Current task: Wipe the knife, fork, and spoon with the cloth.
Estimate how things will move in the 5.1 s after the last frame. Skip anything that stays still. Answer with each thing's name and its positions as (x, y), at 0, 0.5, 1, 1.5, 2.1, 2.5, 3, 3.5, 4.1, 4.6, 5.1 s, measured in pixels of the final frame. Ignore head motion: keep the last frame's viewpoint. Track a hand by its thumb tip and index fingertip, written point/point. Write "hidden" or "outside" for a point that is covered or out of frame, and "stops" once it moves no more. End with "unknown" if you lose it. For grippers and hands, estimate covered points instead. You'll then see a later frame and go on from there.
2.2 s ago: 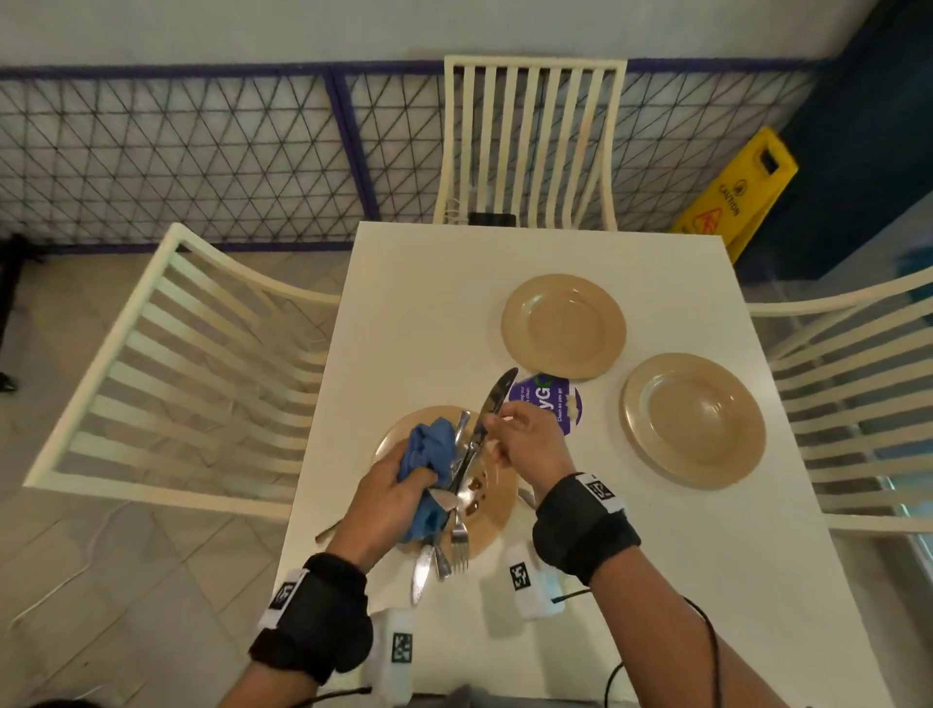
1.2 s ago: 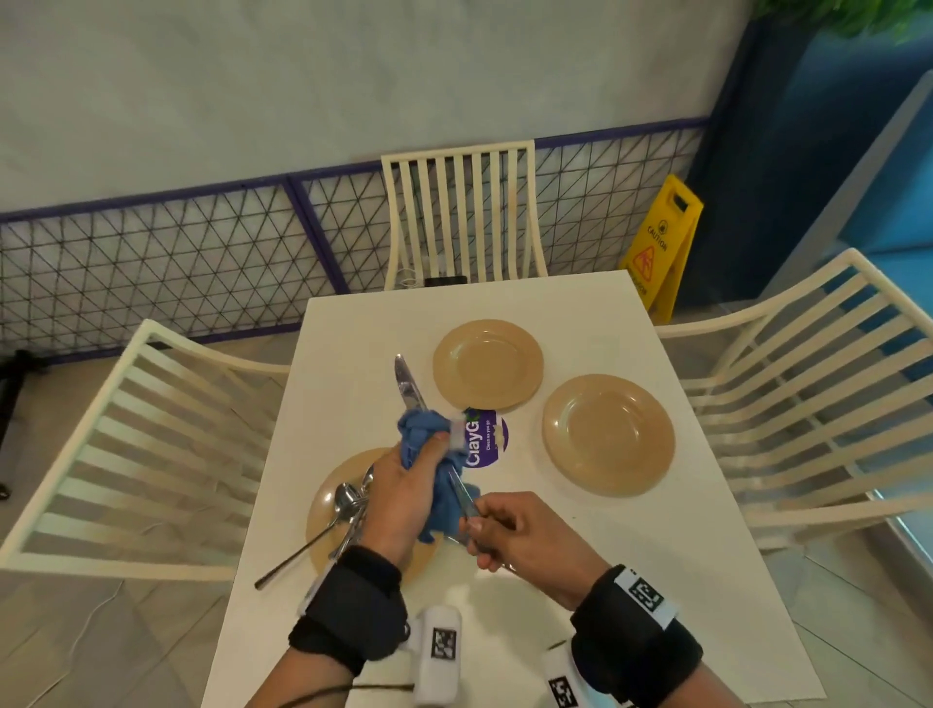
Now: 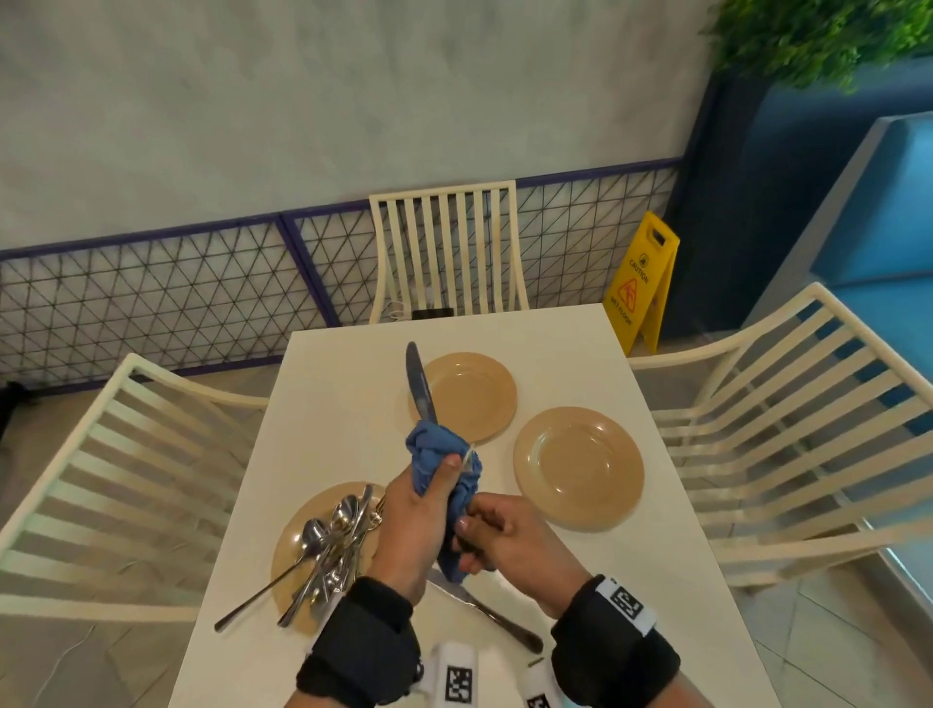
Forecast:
blue cloth: (443, 470) (458, 532) (442, 527) (357, 556) (255, 604) (210, 606) (177, 657) (192, 647) (290, 504) (406, 544) (418, 515)
silver table knife: (437, 438) (475, 467) (451, 466) (468, 517) (455, 549) (450, 557) stops
silver fork: hidden hidden hidden hidden hidden hidden hidden (258, 542) (279, 453) (411, 448) (419, 474)
left hand: (455, 455)/(463, 466) (473, 526)/(469, 542) (456, 520)/(450, 543) (373, 550)/(377, 556) (270, 590)/(269, 603) (225, 588)/(226, 593) (191, 636)/(197, 655) (204, 634)/(205, 647) (305, 521)/(302, 523) (419, 530)/(428, 531) (439, 510)/(439, 527)
right hand: (461, 521)/(460, 541) (485, 437)/(468, 450) (473, 442)/(457, 453) (478, 490)/(468, 499) (448, 532)/(461, 527) (335, 549)/(338, 568) (285, 589)/(276, 566) (296, 558)/(272, 539) (309, 466)/(309, 456) (427, 450)/(424, 443) (433, 461)/(421, 452)

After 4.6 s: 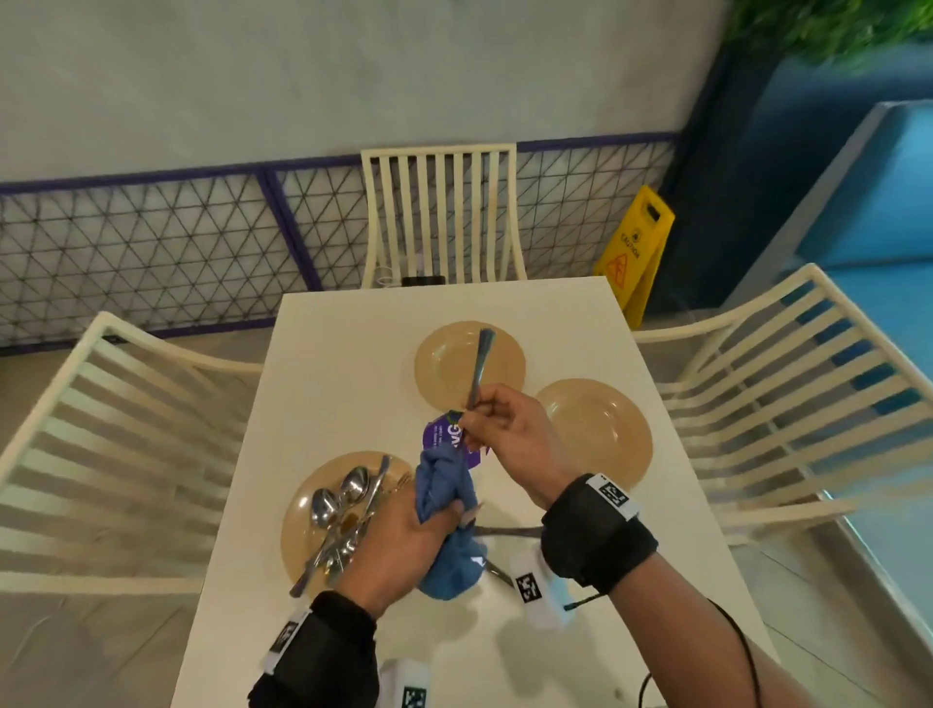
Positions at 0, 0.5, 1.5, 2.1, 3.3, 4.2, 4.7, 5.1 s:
blue cloth: (448, 514) (465, 485) (481, 447) (490, 510) (332, 559) (257, 579) (305, 513) (390, 467)
silver fork: (468, 416) (478, 441) (494, 424) (499, 456) (486, 524) (463, 570) stops
silver fork: (360, 507) (360, 507) (360, 507) (360, 507) (360, 507) (346, 515) (348, 482) (369, 464)
left hand: (460, 500)/(469, 501) (486, 479)/(489, 497) (500, 429)/(502, 439) (509, 492)/(502, 503) (348, 545)/(348, 544) (272, 571)/(272, 584) (311, 520)/(312, 523) (407, 455)/(405, 463)
right hand: (467, 419)/(463, 412) (479, 430)/(465, 420) (505, 499)/(510, 521) (525, 506)/(520, 519) (480, 484)/(476, 496) (411, 474)/(410, 478) (412, 435)/(408, 438) (405, 394)/(400, 401)

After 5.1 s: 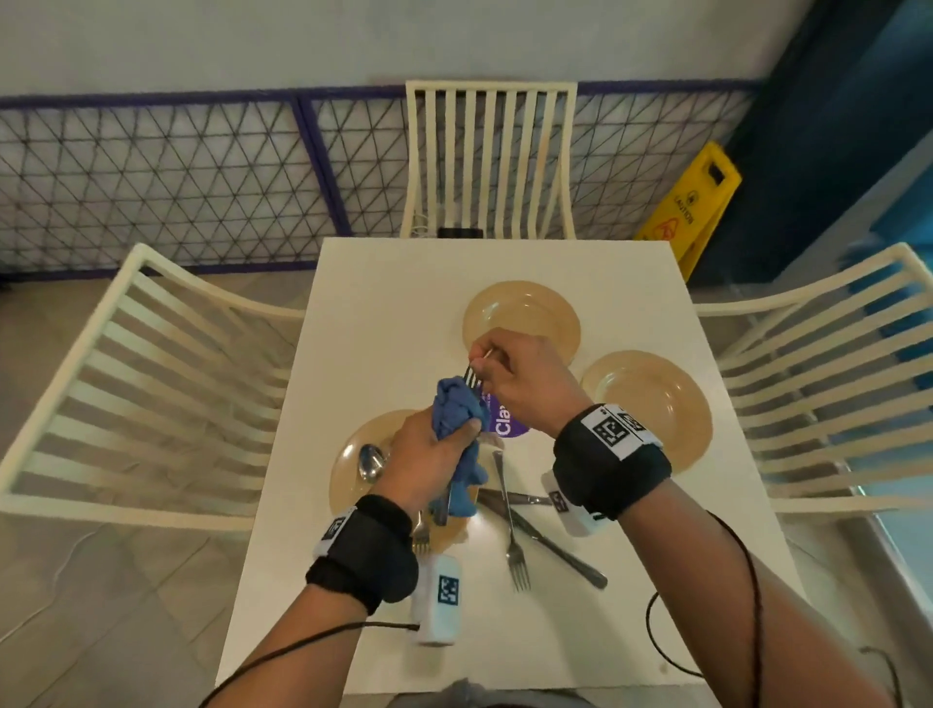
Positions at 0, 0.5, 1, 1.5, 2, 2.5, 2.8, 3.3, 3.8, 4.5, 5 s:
blue cloth: (459, 434) (503, 451) (489, 412) (498, 443) (488, 441) (481, 429) (497, 451) (544, 448) (538, 426) (491, 520) (359, 583)
silver fork: (458, 435) (530, 493) (547, 477) (565, 475) (571, 486) (588, 492) (589, 469) (595, 473) (578, 437) (573, 445) (542, 514)
left hand: (477, 423)/(475, 431) (531, 424)/(529, 423) (509, 383)/(505, 405) (507, 396)/(506, 401) (502, 397)/(503, 405) (488, 392)/(487, 397) (496, 407)/(509, 419) (564, 449)/(564, 468) (558, 440)/(549, 467) (506, 531)/(500, 550) (379, 574)/(377, 595)
right hand: (481, 359)/(475, 365) (531, 378)/(524, 388) (530, 500)/(512, 510) (559, 494)/(545, 516) (562, 497)/(549, 525) (574, 502)/(557, 521) (569, 487)/(552, 503) (575, 405)/(555, 401) (572, 383)/(560, 391) (584, 389)/(570, 390) (532, 476)/(523, 466)

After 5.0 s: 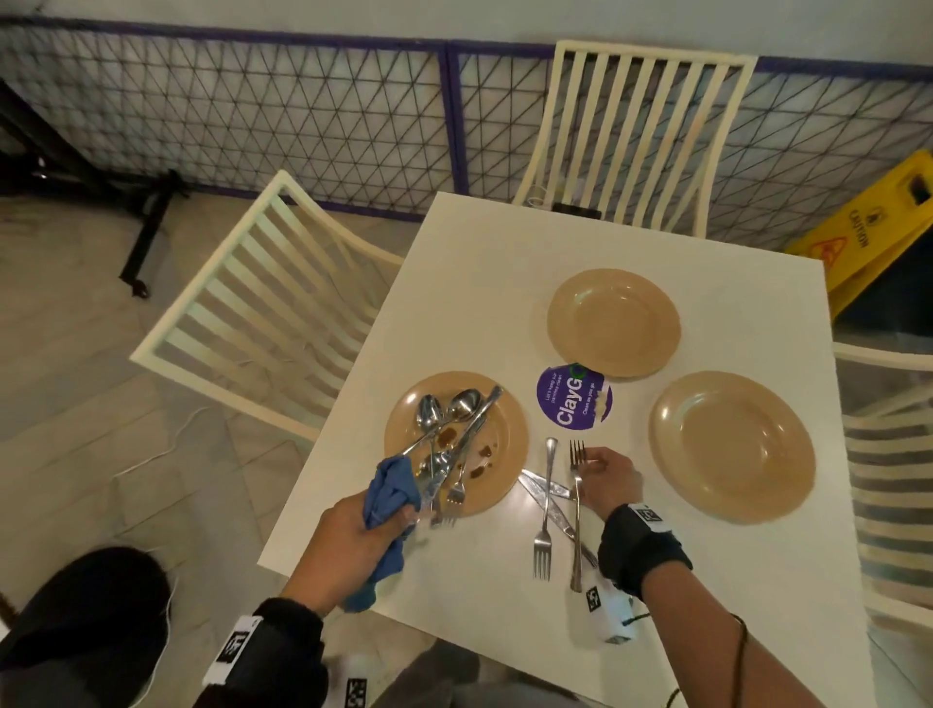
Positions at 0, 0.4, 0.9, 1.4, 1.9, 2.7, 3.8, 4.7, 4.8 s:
blue cloth: (388, 514) (356, 512) (351, 489) (355, 481) (368, 418) (515, 407) (566, 392) (609, 459) (605, 474)
silver fork: (577, 511) (577, 557) stops
silver spoon: (434, 429) (434, 429) (434, 429) (433, 437) (447, 429) (554, 421) (593, 432) (631, 414) (650, 414)
left hand: (406, 512)/(400, 531) (374, 507)/(365, 527) (367, 488)/(362, 507) (370, 481)/(371, 494) (375, 422)/(381, 428) (532, 400)/(539, 375) (582, 385)/(594, 391) (629, 448)/(624, 478) (624, 460)/(615, 486)
right hand: (580, 473)/(573, 460) (566, 453)/(568, 436) (428, 423)/(437, 448) (433, 411)/(449, 438) (444, 421)/(442, 436) (561, 433)/(551, 453) (611, 446)/(585, 463) (666, 354)/(646, 359) (704, 345)/(683, 348)

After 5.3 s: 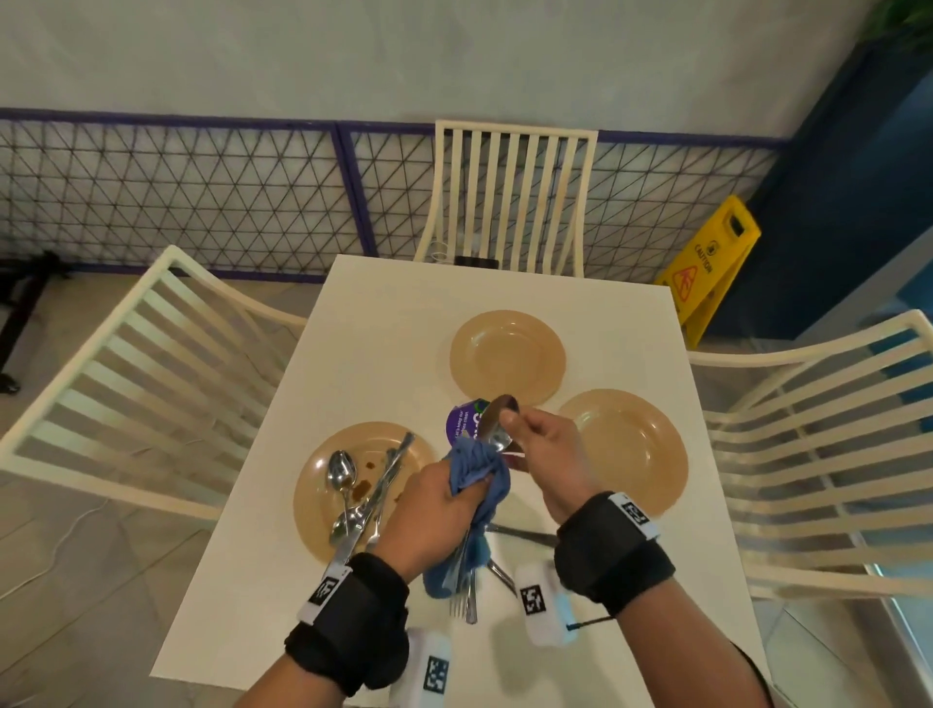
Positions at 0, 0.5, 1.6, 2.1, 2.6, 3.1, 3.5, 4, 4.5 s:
blue cloth: (474, 496) (364, 527) (268, 535) (287, 537) (375, 529) (393, 495) (405, 508) (429, 496) (446, 492)
silver spoon: (481, 460) (496, 504) (478, 510) stops
silver fork: hidden hidden (378, 543) (407, 529) (393, 507) (411, 495) (413, 493) (439, 474) (480, 451)
left hand: (482, 471)/(488, 492) (378, 513)/(384, 516) (277, 513)/(282, 529) (303, 514)/(306, 525) (389, 481)/(401, 479) (401, 442)/(417, 445) (415, 458)/(427, 454) (453, 478)/(453, 493) (466, 504)/(455, 526)
right hand: (507, 415)/(493, 425) (513, 465)/(503, 449) (377, 509)/(390, 522) (400, 526)/(413, 529) (402, 509)/(406, 525) (413, 505)/(423, 520) (415, 505)/(421, 518) (460, 423)/(446, 434) (517, 407)/(500, 414)

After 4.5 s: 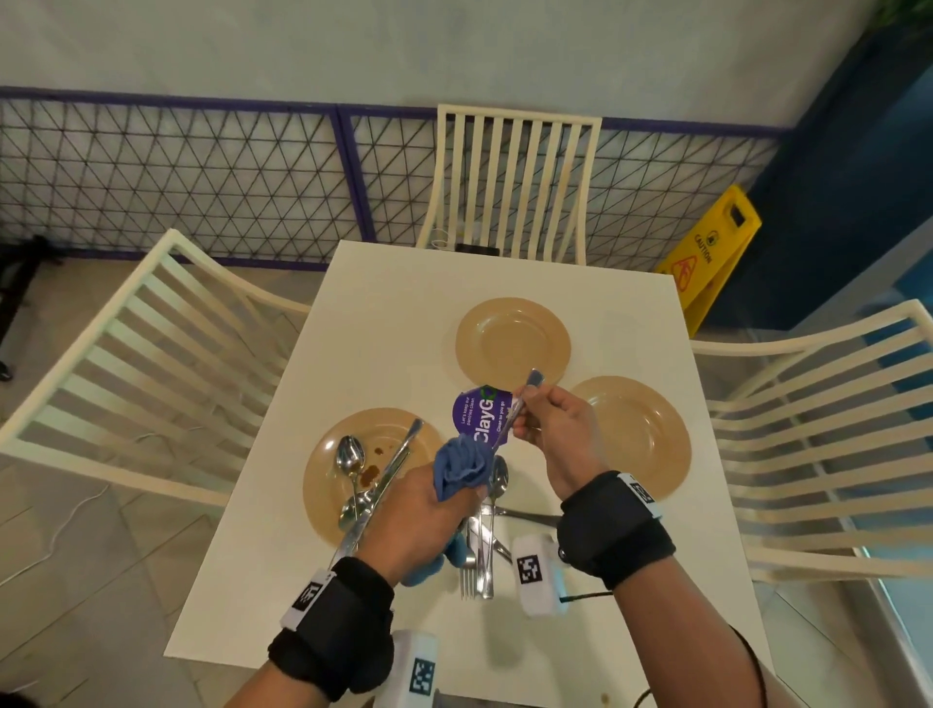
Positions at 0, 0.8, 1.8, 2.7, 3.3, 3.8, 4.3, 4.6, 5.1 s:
blue cloth: (461, 474) (457, 493) (287, 509) (321, 495) (408, 472) (430, 485) (431, 494) (428, 459) (418, 482)
silver fork: (496, 434) (517, 444) (483, 598) stops
silver table knife: (369, 508) (369, 508) (369, 508) (402, 524) (438, 500) (448, 492) (425, 444) (443, 446) (466, 431)
left hand: (481, 486)/(471, 507) (470, 503)/(468, 517) (298, 492)/(299, 497) (328, 507)/(338, 490) (428, 432)/(430, 433) (442, 440)/(446, 434) (441, 444)/(445, 435) (454, 459)/(456, 452) (452, 476)/(448, 483)
right hand: (530, 391)/(514, 398) (559, 397)/(549, 402) (399, 489)/(411, 510) (402, 502)/(401, 521) (435, 493)/(437, 498) (445, 484)/(443, 492) (442, 475)/(448, 500) (461, 411)/(453, 417) (483, 395)/(474, 407)

